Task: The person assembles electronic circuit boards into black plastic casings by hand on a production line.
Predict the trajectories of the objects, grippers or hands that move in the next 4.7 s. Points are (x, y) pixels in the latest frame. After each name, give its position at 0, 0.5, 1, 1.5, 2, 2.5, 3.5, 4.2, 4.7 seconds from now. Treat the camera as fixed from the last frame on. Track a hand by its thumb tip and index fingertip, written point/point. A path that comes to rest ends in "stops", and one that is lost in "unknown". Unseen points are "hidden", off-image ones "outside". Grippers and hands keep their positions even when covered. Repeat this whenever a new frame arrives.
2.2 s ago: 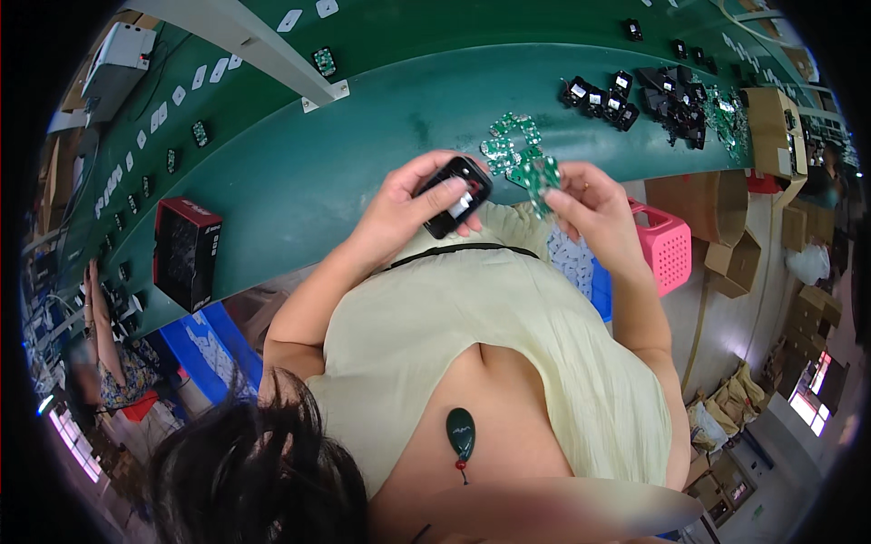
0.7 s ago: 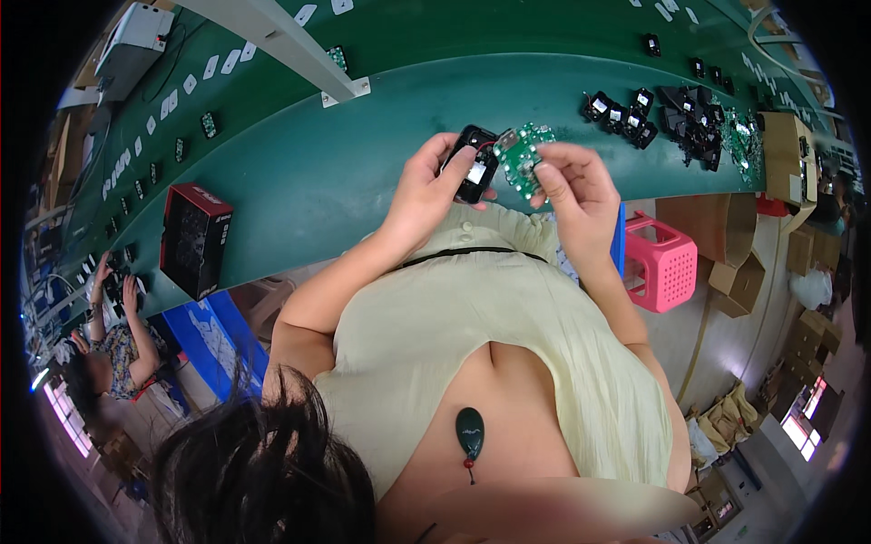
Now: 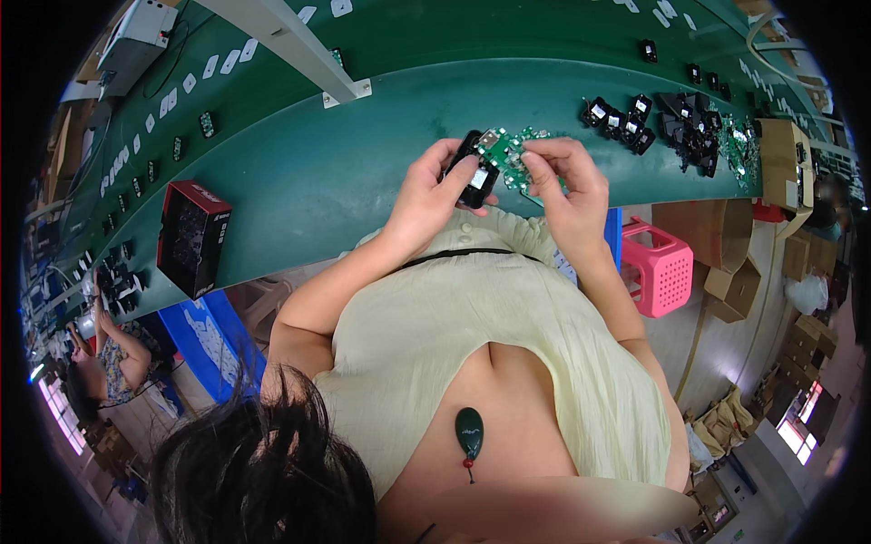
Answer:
black plastic casing: (472, 170) (466, 170) (466, 171) (487, 169) (448, 159) (438, 173) (450, 175) (445, 170) (432, 168)
green circuit board: (505, 159) (495, 163) (494, 157) (500, 141) (486, 135) (467, 147) (473, 175) (477, 163) (467, 164)
left hand: (473, 155)/(484, 149) (468, 157)/(479, 149) (468, 156)/(479, 148) (497, 158)/(498, 149) (468, 152)/(469, 146) (467, 167)/(464, 153) (478, 179)/(472, 156) (469, 179)/(463, 141) (462, 174)/(461, 140)
right hand: (529, 157)/(532, 150) (521, 164)/(522, 154) (520, 156)/(518, 146) (520, 147)/(515, 133) (497, 132)/(500, 118) (488, 161)/(494, 152) (493, 162)/(500, 153) stops

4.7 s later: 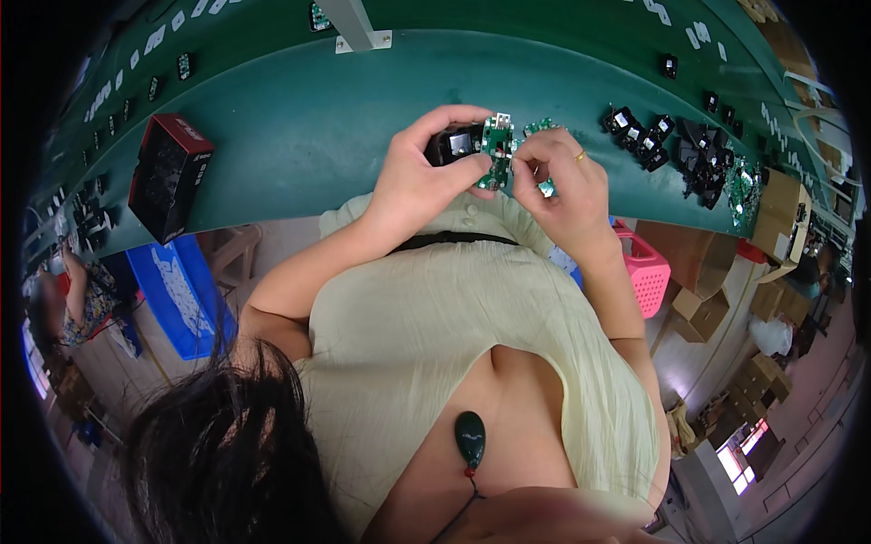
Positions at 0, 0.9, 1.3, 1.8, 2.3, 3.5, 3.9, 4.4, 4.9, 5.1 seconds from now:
black plastic casing: (459, 146) (459, 145) (471, 132) (476, 141) (480, 140) (499, 144) (501, 119) (515, 51) (469, 3) (469, 3)
green circuit board: (497, 150) (493, 135) (508, 120) (476, 176) (480, 176) (504, 144) (503, 117) (520, 49) (468, 3) (468, 3)
black plastic casing: (670, 65) (670, 65) (670, 65) (670, 65) (670, 65) (670, 65) (670, 65) (670, 65) (677, 23) (596, 72)
left hand: (490, 160)/(496, 123) (482, 147)/(487, 108) (478, 129)/(482, 97) (481, 135)/(496, 128) (489, 145)/(501, 119) (496, 156)/(489, 116) (497, 119)/(492, 90) (513, 47)/(511, 43) (527, 42)/(493, 35) (525, 98)/(511, 101)
right hand: (522, 160)/(530, 152) (509, 151)/(510, 141) (515, 128)/(529, 99) (506, 184)/(496, 168) (507, 196)/(501, 173) (513, 150)/(523, 142) (507, 137)/(518, 100) (605, 63)/(626, 62) (582, 63)/(594, 59) (537, 120)/(540, 109)

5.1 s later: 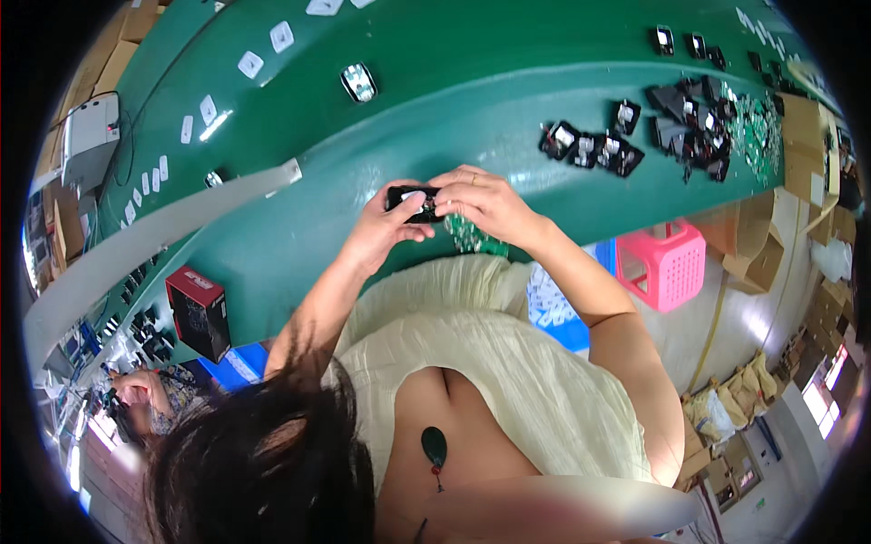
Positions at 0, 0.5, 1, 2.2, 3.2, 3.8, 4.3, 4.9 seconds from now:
black plastic casing: (415, 204) (369, 264) (352, 288) (348, 328) (347, 338) (342, 342) (322, 362) (323, 353)
green circuit board: hidden (503, 179) (430, 233) (373, 309) (381, 309) (380, 315) (374, 325) (366, 320)
left hand: (422, 192)/(422, 186) (377, 252)/(380, 240) (361, 256)/(371, 244) (365, 290)/(371, 266) (362, 302)/(370, 276) (370, 311)/(377, 277) (359, 321)/(358, 310) (370, 317)/(367, 317)
right hand: (442, 213)/(439, 200) (503, 188)/(518, 176) (446, 243)/(453, 223) (396, 320)/(395, 298) (404, 309)/(399, 293) (395, 312)/(391, 305) (390, 307)/(385, 301) (394, 321)/(351, 318)

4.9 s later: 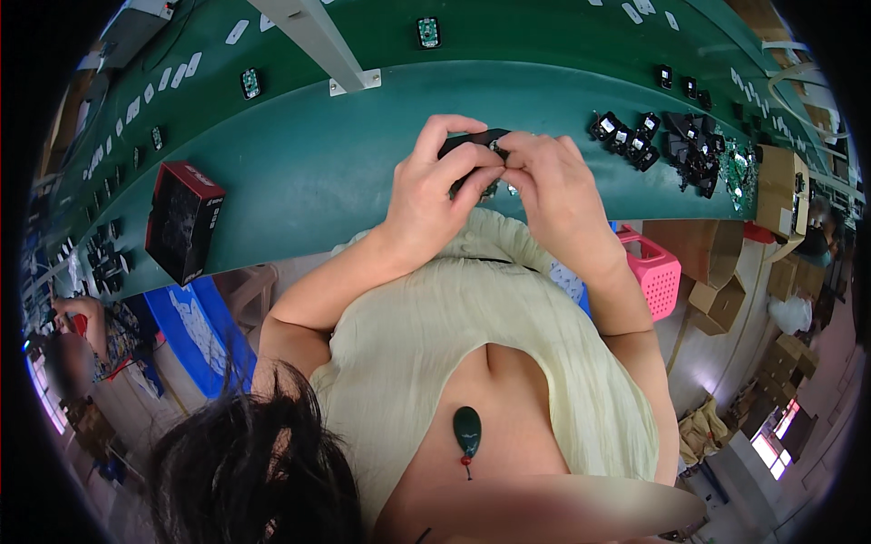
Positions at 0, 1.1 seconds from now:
left hand: (493, 164)/(495, 160) (488, 179)/(483, 129)
right hand: (518, 172)/(508, 134) (507, 178)/(516, 167)

